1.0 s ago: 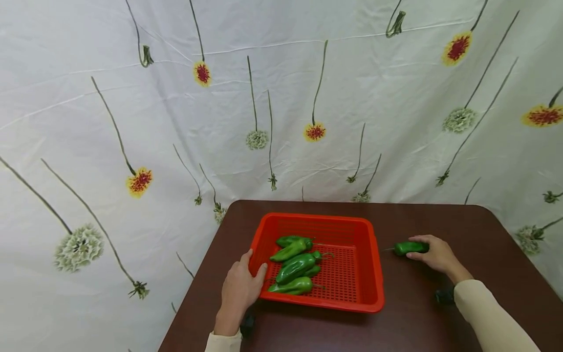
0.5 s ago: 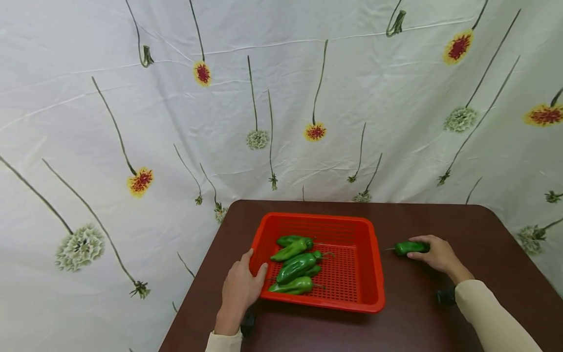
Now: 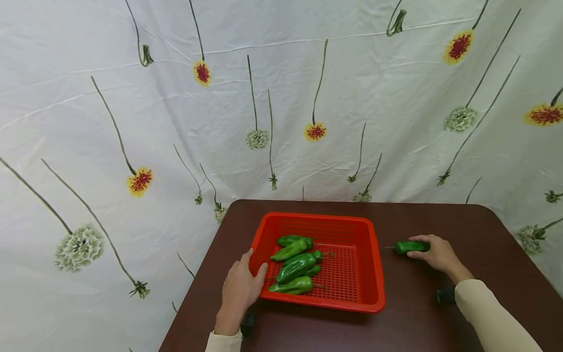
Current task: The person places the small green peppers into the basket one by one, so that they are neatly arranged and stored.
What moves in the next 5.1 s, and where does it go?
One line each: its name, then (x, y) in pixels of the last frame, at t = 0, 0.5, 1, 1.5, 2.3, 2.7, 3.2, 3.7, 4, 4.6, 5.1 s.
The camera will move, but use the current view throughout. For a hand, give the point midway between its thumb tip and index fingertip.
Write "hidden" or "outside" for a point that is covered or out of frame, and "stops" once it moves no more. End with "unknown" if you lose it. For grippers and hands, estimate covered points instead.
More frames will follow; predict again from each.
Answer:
small dark green pepper: (411, 247) (411, 245) (416, 236) (407, 221) (387, 206) (370, 206) (347, 205) (320, 211) (308, 219) (292, 236) (290, 242)
right hand: (396, 247) (397, 244) (398, 234) (391, 220) (370, 206) (355, 206) (333, 206) (306, 213) (295, 221) (281, 235) (278, 243)

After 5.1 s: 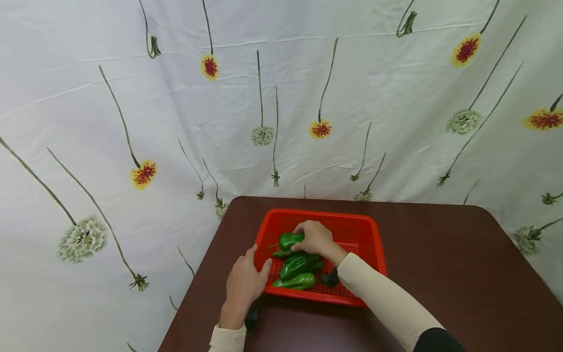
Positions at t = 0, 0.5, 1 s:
small dark green pepper: (294, 240) (294, 245) (293, 256)
right hand: (282, 241) (282, 245) (284, 253)

